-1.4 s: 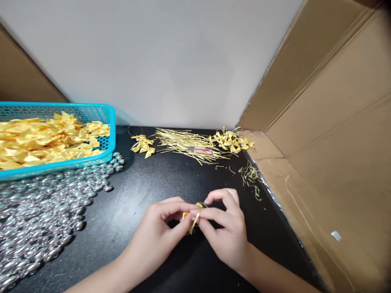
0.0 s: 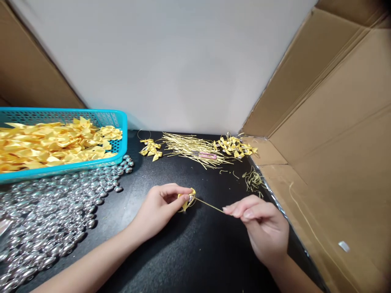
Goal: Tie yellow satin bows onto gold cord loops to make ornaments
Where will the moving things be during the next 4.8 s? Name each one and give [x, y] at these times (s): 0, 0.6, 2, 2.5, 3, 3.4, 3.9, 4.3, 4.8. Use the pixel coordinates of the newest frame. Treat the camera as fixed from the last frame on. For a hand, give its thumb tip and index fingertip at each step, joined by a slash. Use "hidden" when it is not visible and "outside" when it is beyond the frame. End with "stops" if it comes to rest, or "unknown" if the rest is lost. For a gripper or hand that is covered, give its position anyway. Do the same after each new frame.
yellow satin bow with bell and gold loop: [188, 199] [185, 198] [183, 199] [184, 202] [185, 205] [192, 212] [198, 220] [198, 223] [201, 227]
long thin gold thread: [210, 206] [225, 192] hidden hidden hidden [211, 209] [201, 237] [206, 239] hidden
left hand: [192, 197]/[195, 197] [190, 197]/[192, 195] [189, 198]/[188, 198] [189, 200]/[194, 202] [190, 202]/[192, 205] [197, 212]/[198, 209] [203, 220]/[204, 225] [200, 223]/[199, 230] [203, 223]/[195, 228]
right hand: [242, 214]/[246, 217] [280, 184]/[283, 184] unknown

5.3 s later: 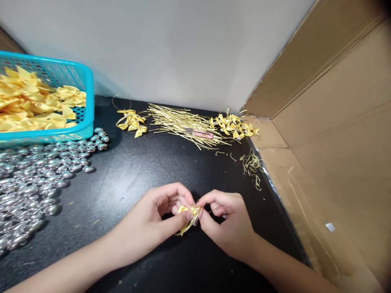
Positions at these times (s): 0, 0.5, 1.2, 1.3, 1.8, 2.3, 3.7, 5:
yellow satin bow with bell and gold loop: [191, 216] [189, 217] [189, 220] [189, 220] [191, 221] [193, 219] [170, 176] [193, 193]
left hand: [196, 212]/[192, 215] [194, 215]/[197, 220] [202, 216]/[189, 211] [203, 216]/[189, 211] [198, 218]/[190, 220] [196, 217]/[189, 220] [173, 174]/[176, 168] [194, 204]/[200, 188]
right hand: [200, 210]/[195, 214] [199, 213]/[197, 217] [197, 211]/[196, 217] [197, 212]/[196, 218] [197, 213]/[199, 220] [198, 215]/[197, 219] [350, 205]/[356, 220] [203, 204]/[202, 215]

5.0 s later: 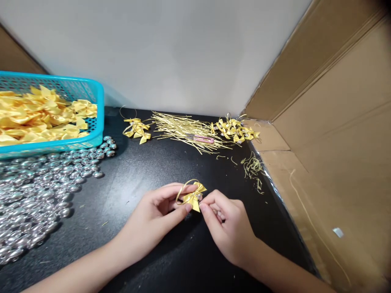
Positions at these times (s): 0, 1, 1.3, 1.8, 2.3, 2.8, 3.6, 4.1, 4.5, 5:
left hand: [195, 206]/[201, 191] [190, 202]/[198, 192] [187, 204]/[197, 194] [187, 205]/[190, 200] [189, 203]/[190, 205] [188, 200]/[184, 208] [190, 195]/[188, 203] [191, 201]/[197, 195] [194, 207]/[198, 195] [194, 207]/[196, 197]
right hand: [203, 207]/[203, 218] [202, 207]/[204, 219] [202, 207]/[204, 220] [199, 205]/[202, 217] [197, 205]/[201, 217] [196, 205]/[200, 216] [199, 207]/[206, 218] [198, 207]/[195, 215] [199, 205]/[195, 213] [201, 206]/[201, 216]

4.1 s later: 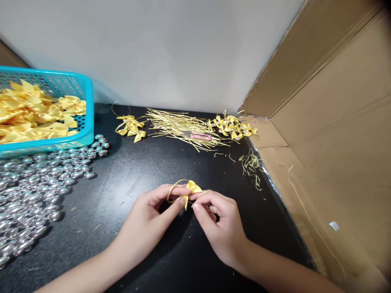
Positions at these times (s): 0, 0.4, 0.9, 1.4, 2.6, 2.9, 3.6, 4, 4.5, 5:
left hand: [189, 200]/[194, 194] [192, 206]/[196, 194] [191, 206]/[194, 196] [192, 209]/[194, 196] [192, 209]/[195, 192] [189, 202]/[193, 198] [188, 203]/[191, 208] [189, 202]/[191, 207] [187, 206]/[190, 211] [187, 206]/[191, 209]

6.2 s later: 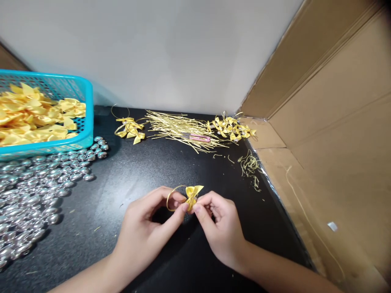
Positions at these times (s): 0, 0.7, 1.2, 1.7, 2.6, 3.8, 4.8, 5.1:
left hand: [183, 206]/[184, 208] [187, 207]/[187, 212] [190, 204]/[185, 211] [190, 206]/[186, 209] [191, 206]/[188, 210] [190, 203]/[186, 206] [191, 205]/[186, 211] [188, 201]/[186, 205]
right hand: [195, 206]/[195, 215] [196, 207]/[196, 217] [198, 210]/[198, 220] [198, 209]/[200, 221] [200, 209]/[202, 221] [198, 208]/[198, 219] [198, 208]/[199, 219] [198, 205]/[197, 214]

